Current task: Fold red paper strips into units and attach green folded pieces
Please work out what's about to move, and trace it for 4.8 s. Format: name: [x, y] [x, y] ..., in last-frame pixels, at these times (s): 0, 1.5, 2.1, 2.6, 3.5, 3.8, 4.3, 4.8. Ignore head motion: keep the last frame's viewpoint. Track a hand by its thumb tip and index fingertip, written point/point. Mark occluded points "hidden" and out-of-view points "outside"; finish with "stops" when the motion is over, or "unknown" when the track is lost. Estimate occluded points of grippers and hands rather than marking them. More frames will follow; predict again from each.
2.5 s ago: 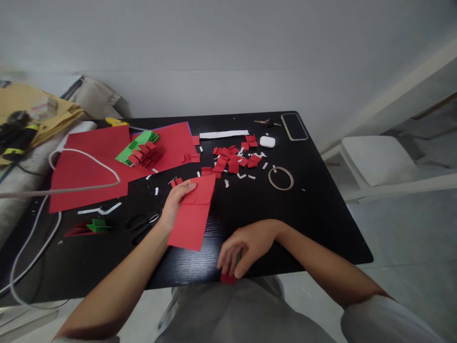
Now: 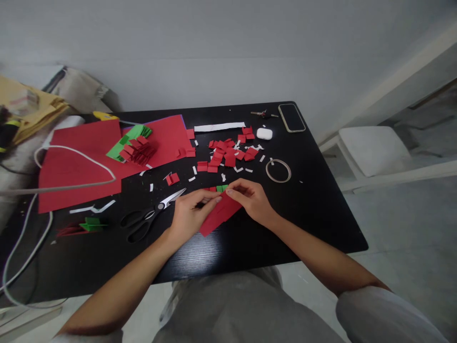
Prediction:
creased red paper strip: [218, 212] [220, 227] [223, 226] [220, 229] [218, 223] [222, 218] [217, 210] [224, 201]
left hand: [219, 199]/[221, 196] [220, 201]/[218, 205] [216, 200]/[215, 204] [219, 202]/[218, 205] [213, 198]/[211, 202] [206, 196]/[206, 197] [201, 190]/[201, 193] [205, 181]/[207, 187]
right hand: [225, 191]/[226, 193] [221, 203]/[222, 204] [223, 202]/[224, 204] [221, 204]/[223, 205] [223, 198]/[225, 200] [226, 193]/[228, 195] [230, 192]/[227, 186] [228, 183]/[228, 186]

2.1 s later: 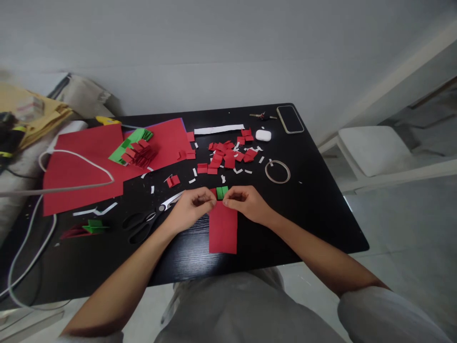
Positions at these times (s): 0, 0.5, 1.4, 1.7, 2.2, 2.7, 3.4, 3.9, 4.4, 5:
creased red paper strip: [224, 227] [220, 230] [218, 224] [222, 219] [217, 212] [224, 203] [223, 208] [222, 205] [222, 201] [222, 199]
left hand: [216, 201]/[215, 205] [219, 203]/[218, 207] [213, 200]/[211, 203] [206, 198]/[206, 198] [201, 192]/[201, 194] [205, 183]/[207, 188] [213, 196]/[210, 191] [208, 192]/[212, 191] [215, 197]/[214, 188] [210, 195]/[214, 190]
right hand: [222, 203]/[224, 205] [221, 205]/[223, 206] [223, 199]/[225, 201] [226, 195]/[228, 196] [230, 193]/[227, 188] [228, 185]/[227, 187] [226, 193]/[225, 187] [235, 187]/[227, 185] [227, 192]/[227, 184] [229, 191]/[227, 182]

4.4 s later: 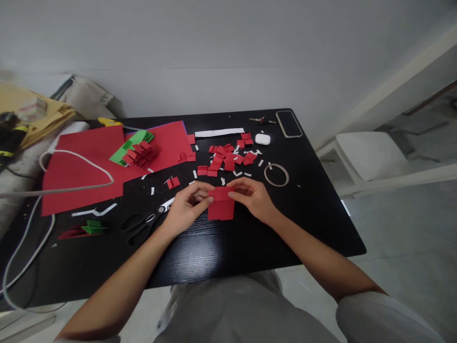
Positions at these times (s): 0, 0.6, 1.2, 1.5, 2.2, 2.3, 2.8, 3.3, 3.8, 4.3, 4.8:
creased red paper strip: [221, 203] [221, 201] [223, 206] [216, 207] [221, 203] [221, 204] [215, 220] [218, 221] [223, 234] [226, 231] [220, 229]
left hand: [215, 199]/[214, 190] [210, 197]/[213, 192] [210, 193]/[212, 189] [207, 190]/[207, 188] [211, 193]/[203, 189] [211, 193]/[204, 189] [206, 196]/[213, 196] [216, 200]/[217, 197] [219, 209]/[217, 212] [207, 210]/[208, 210] [217, 204]/[213, 209]
right hand: [226, 195]/[227, 187] [229, 193]/[227, 184] [231, 192]/[224, 185] [232, 191]/[224, 185] [227, 192]/[239, 185] [226, 193]/[237, 186] [233, 193]/[226, 194] [223, 200]/[223, 201] [221, 211]/[221, 212] [223, 207]/[225, 209] [221, 206]/[223, 207]

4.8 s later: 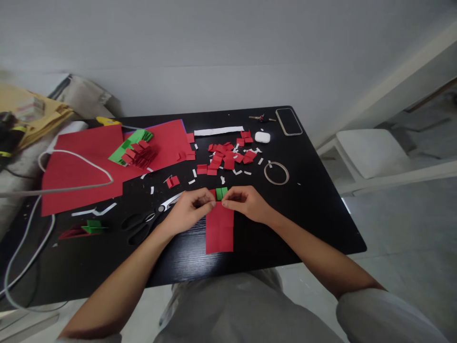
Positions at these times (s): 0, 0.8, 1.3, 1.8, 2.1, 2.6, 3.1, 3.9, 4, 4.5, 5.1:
creased red paper strip: [220, 228] [210, 229] [209, 228] [214, 225] [217, 223] [223, 206] [217, 201] [220, 214] [223, 221] [234, 224] [222, 233]
left hand: [216, 203]/[213, 208] [213, 205]/[211, 208] [212, 203]/[211, 205] [214, 197]/[211, 201] [213, 195]/[211, 200] [213, 194]/[209, 186] [213, 195]/[210, 187] [214, 197]/[213, 196] [217, 200]/[215, 198] [207, 192]/[205, 196] [215, 202]/[213, 206]
right hand: [221, 205]/[223, 205] [226, 206]/[228, 206] [224, 204]/[226, 205] [226, 209]/[218, 197] [227, 207]/[219, 194] [227, 190]/[235, 181] [224, 196]/[226, 187] [226, 196]/[225, 194] [223, 200]/[223, 197] [226, 194]/[227, 196] [225, 201]/[227, 203]

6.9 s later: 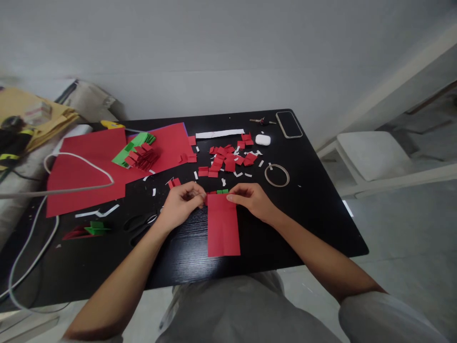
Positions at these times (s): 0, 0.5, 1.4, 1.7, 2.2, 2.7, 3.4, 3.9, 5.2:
creased red paper strip: [223, 225] [228, 218] [220, 194] [221, 196] [221, 203] [224, 204] [222, 200] [224, 204] [222, 209]
left hand: [205, 196]/[204, 198] [215, 210]/[220, 197] [220, 201]/[215, 196] [220, 203]/[216, 194] [209, 198]/[217, 193] [214, 199]/[215, 195] [215, 197]/[213, 194] [208, 197]/[217, 199] [219, 200]/[218, 199]
right hand: [225, 197]/[229, 198] [226, 194]/[227, 193] [224, 197]/[226, 195] [225, 197]/[225, 192] [230, 193]/[225, 191] [235, 193]/[223, 189] [227, 195]/[225, 191] [233, 188]/[223, 185] [224, 199]/[221, 197]

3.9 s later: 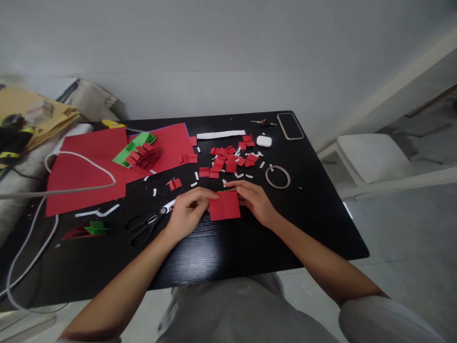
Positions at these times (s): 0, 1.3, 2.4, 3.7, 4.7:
left hand: [209, 198]/[218, 200] [220, 201]/[219, 200] stops
right hand: [234, 189]/[224, 186] [225, 200]/[222, 198] [224, 202]/[224, 199] stops

